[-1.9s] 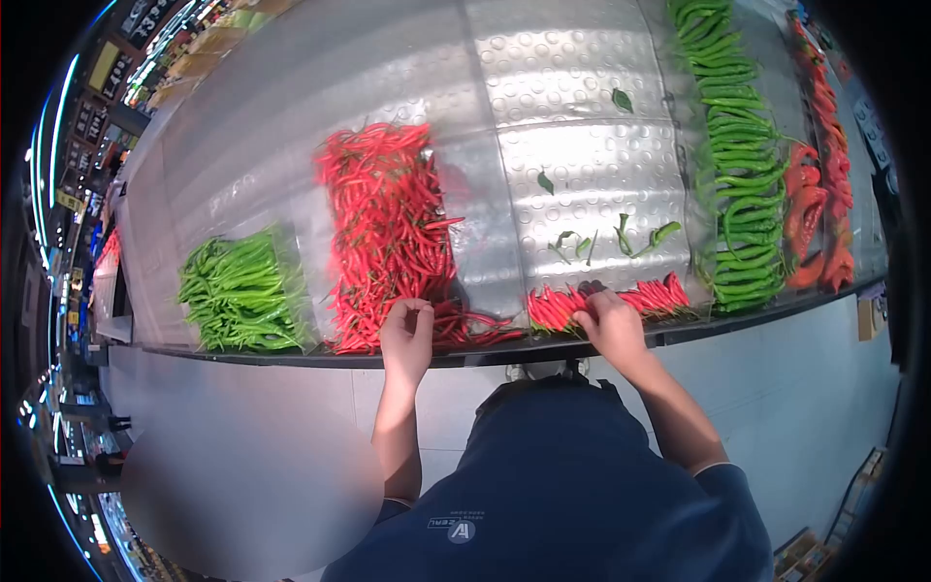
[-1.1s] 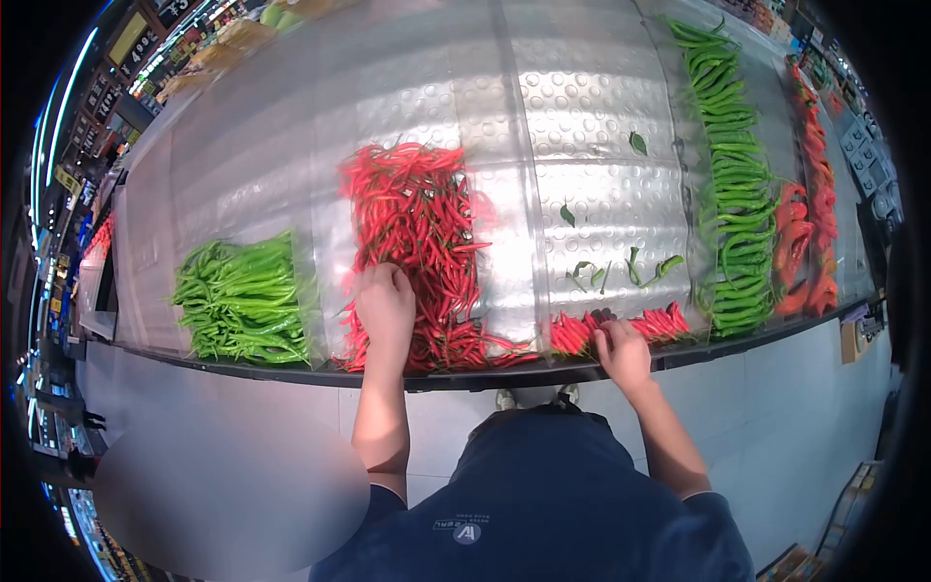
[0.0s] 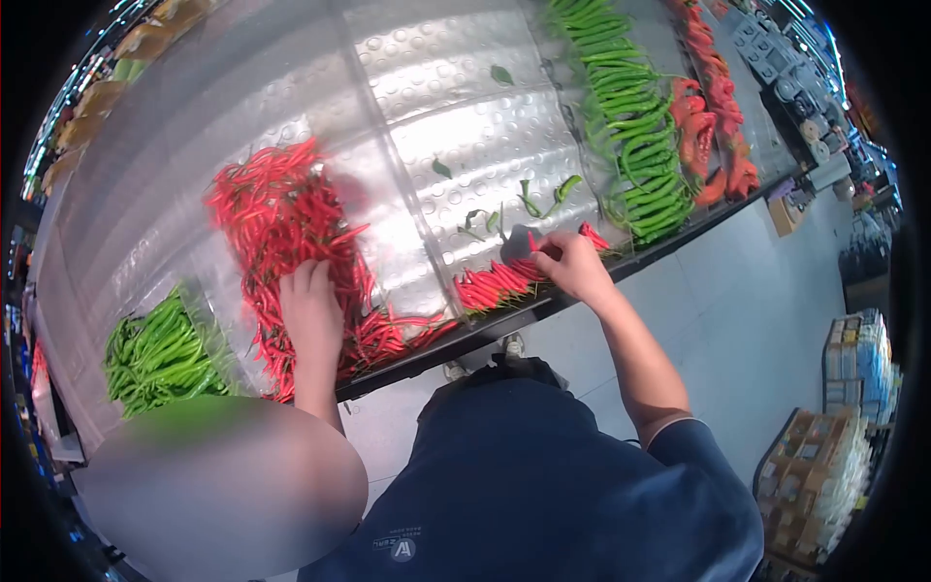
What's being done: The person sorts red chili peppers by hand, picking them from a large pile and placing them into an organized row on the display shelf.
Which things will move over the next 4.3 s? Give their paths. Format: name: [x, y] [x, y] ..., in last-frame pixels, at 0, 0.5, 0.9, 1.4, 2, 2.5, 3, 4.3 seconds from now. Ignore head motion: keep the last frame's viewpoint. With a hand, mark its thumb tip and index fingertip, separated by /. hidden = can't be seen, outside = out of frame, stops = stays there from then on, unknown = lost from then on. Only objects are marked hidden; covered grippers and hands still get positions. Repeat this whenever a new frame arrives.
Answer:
small red chili pepper: [532, 243] [518, 266] hidden hidden hidden hidden hidden hidden
small red chili pepper: hidden hidden [413, 284] [530, 241] [527, 265] hidden hidden hidden
left hand: [328, 286]/[325, 263] [304, 287]/[301, 278] [416, 304]/[416, 300] [494, 315]/[488, 306] [329, 300]/[319, 294] [321, 220]/[309, 219] [312, 197]/[304, 204] [387, 283]/[382, 277]
right hand: [536, 258]/[542, 251] [526, 269]/[528, 263] [525, 277]/[519, 269] [541, 259]/[543, 250] [533, 268]/[538, 265] [534, 271]/[538, 268] [532, 270]/[538, 267] [515, 275]/[498, 248]

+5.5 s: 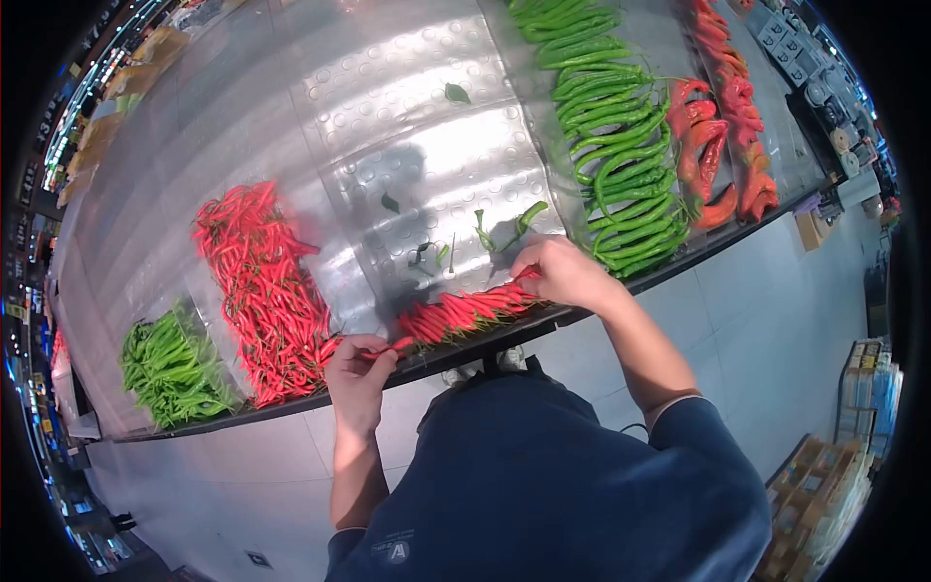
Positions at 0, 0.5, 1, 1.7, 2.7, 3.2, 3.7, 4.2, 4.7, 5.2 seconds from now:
small red chili pepper: [394, 346] [389, 349] [409, 367] [408, 344] hidden hidden hidden hidden hidden hidden
small red chili pepper: hidden hidden hidden hidden hidden hidden hidden [321, 362] [456, 321] [506, 302]
small red chili pepper: hidden hidden hidden hidden hidden hidden hidden [308, 362] [373, 373] [430, 354]
small red chili pepper: hidden hidden hidden hidden hidden hidden hidden hidden [353, 378] [416, 343]
left hand: [394, 353]/[383, 341] [375, 359]/[366, 343] [417, 358]/[413, 345] [364, 344]/[345, 318] [306, 246]/[276, 255] [293, 254]/[281, 256] [214, 289]/[220, 280] [319, 371]/[325, 376] [367, 389]/[375, 391] [426, 346]/[445, 331]
right hand: [527, 283]/[520, 273] [487, 303]/[478, 287] [423, 371]/[412, 343] [418, 364]/[406, 333] [490, 325]/[488, 320] [480, 335]/[478, 329] [477, 337]/[476, 331] [345, 390]/[336, 355] [465, 330]/[479, 333] [507, 318]/[513, 302]

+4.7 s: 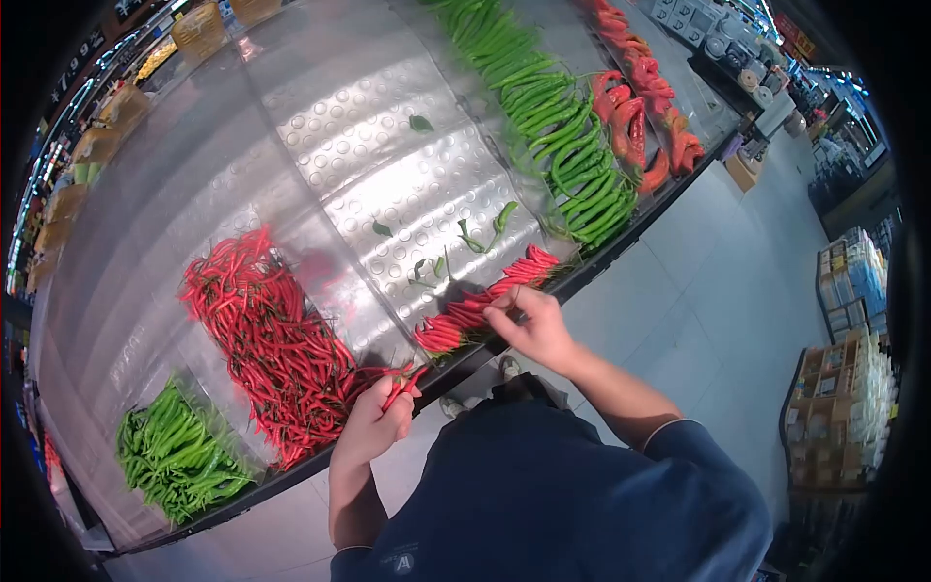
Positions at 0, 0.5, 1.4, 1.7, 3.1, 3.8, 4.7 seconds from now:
small red chili pepper: [482, 304] [509, 291] hidden hidden hidden hidden hidden
small red chili pepper: [413, 380] [465, 342] [504, 298] [520, 232] [531, 266] hidden hidden
small red chili pepper: [394, 391] [450, 335] [484, 320] [481, 325] hidden [471, 336] [516, 279]
left hand: [412, 398]/[419, 397] [461, 335]/[472, 319] [511, 315]/[501, 304] [501, 323]/[493, 312] [459, 362]/[459, 339] [482, 339]/[477, 327] [392, 376]/[402, 373]
right hand: [492, 309]/[504, 309] [514, 304]/[514, 289] [518, 310]/[513, 308] [524, 244]/[525, 246] [535, 272]/[540, 267] [491, 358]/[488, 344] [520, 294]/[521, 282]

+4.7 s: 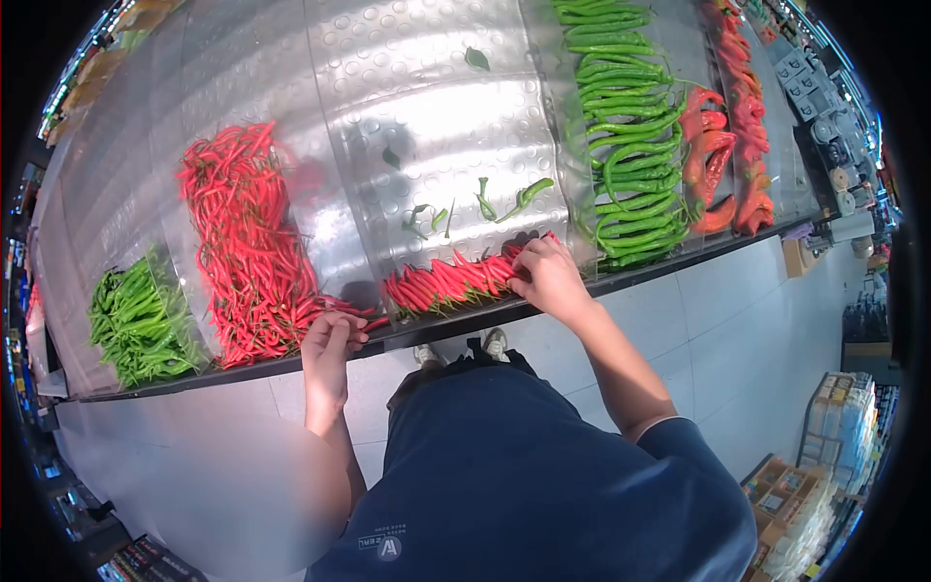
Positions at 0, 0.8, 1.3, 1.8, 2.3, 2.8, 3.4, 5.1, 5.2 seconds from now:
small red chili pepper: hidden hidden hidden hidden hidden hidden [229, 271] [520, 250] hidden
left hand: [342, 318]/[354, 319] [458, 290]/[472, 262] [467, 294]/[482, 272] [465, 298]/[483, 277] [281, 315]/[273, 300] [256, 257]/[233, 247] [234, 265]/[235, 264] [303, 279]/[293, 280] [293, 278]/[284, 277]
right hand: [515, 282]/[522, 270] [487, 273]/[485, 262] [493, 287]/[503, 282] [500, 274]/[509, 274] [498, 264]/[503, 265] [499, 261]/[503, 263] [504, 256]/[504, 253] [530, 253]/[533, 252] [532, 253]/[533, 251]

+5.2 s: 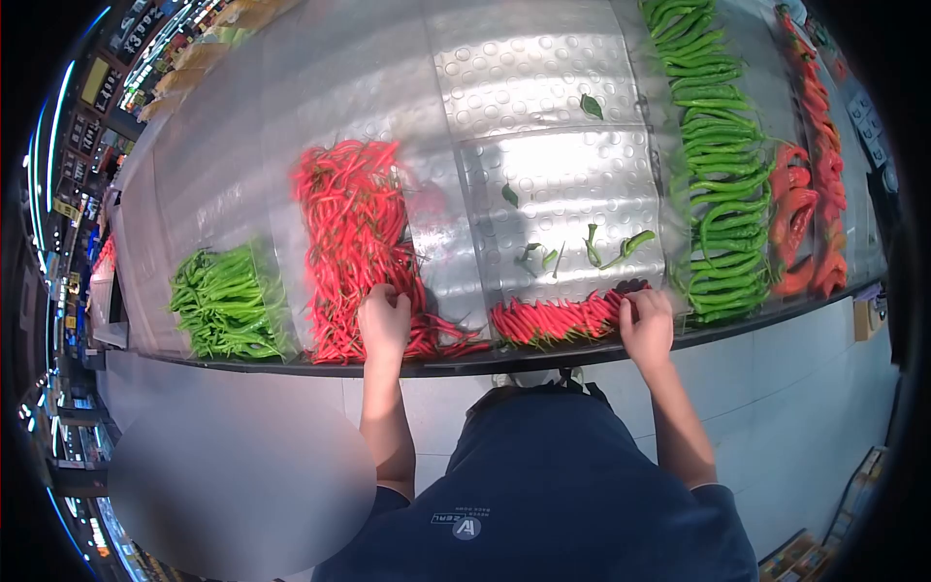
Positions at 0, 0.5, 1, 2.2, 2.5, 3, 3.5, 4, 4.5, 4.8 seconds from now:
small red chili pepper: hidden [565, 346] [635, 298] hidden hidden hidden hidden hidden hidden hidden
small red chili pepper: hidden hidden hidden [548, 362] [624, 302] [634, 306] hidden hidden hidden hidden
small red chili pepper: hidden hidden hidden hidden hidden hidden [470, 324] [619, 321] [654, 295] hidden
small red chili pepper: hidden hidden hidden hidden hidden hidden hidden [543, 363] [567, 351] [593, 354]
left hand: [403, 293]/[393, 291] [563, 364]/[563, 355] [428, 317]/[418, 310] [550, 366]/[553, 357] [472, 319]/[467, 309] [424, 313]/[412, 309] [468, 334]/[471, 312] [544, 365]/[550, 358] [559, 351]/[571, 344] [586, 364]/[593, 337]
right hand: [629, 302]/[630, 300] [569, 360]/[572, 356] [629, 315]/[638, 313] [570, 383]/[567, 346] [635, 313]/[635, 306] [640, 313]/[645, 303] [601, 347]/[602, 321] [629, 335]/[633, 323] [652, 320]/[656, 316] [601, 372]/[606, 355]

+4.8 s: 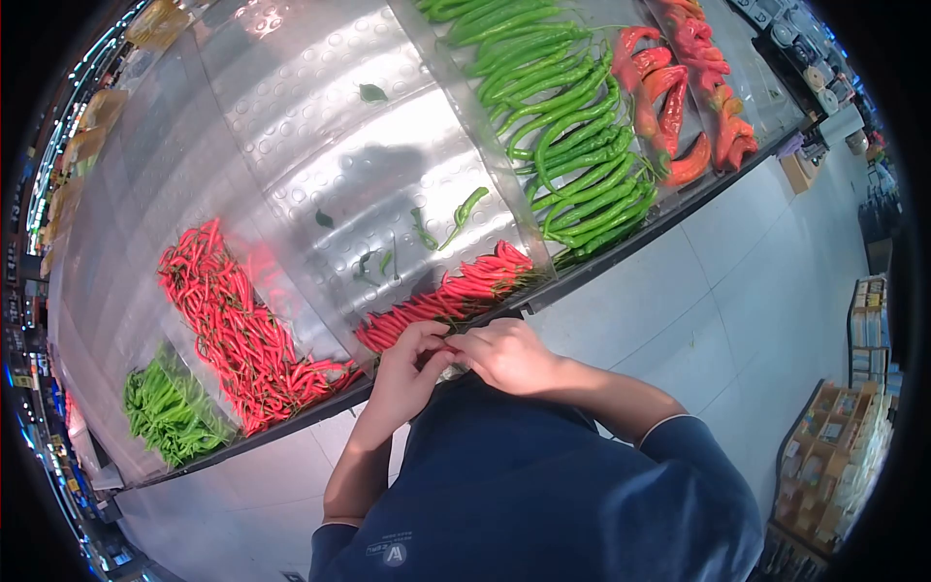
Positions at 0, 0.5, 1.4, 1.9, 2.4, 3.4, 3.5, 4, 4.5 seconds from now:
small red chili pepper: [448, 346] [499, 239] hidden hidden hidden hidden hidden hidden hidden
small red chili pepper: hidden hidden hidden hidden [262, 383] [357, 369] [363, 375] [405, 344] [382, 337]
left hand: [448, 357]/[445, 327] [297, 356]/[300, 347] [264, 351]/[251, 353] [262, 347]/[257, 356] [258, 382]/[252, 377] [355, 387]/[357, 382] [357, 386]/[358, 377] [363, 377]/[353, 360] [273, 394]/[269, 389]
right hand: [460, 362]/[459, 344] [516, 267]/[517, 261] [496, 261]/[488, 245] [496, 261]/[490, 248] [482, 278]/[471, 267] [429, 325]/[439, 318] [430, 325]/[438, 319] [404, 356]/[406, 338] [384, 336]/[396, 332]

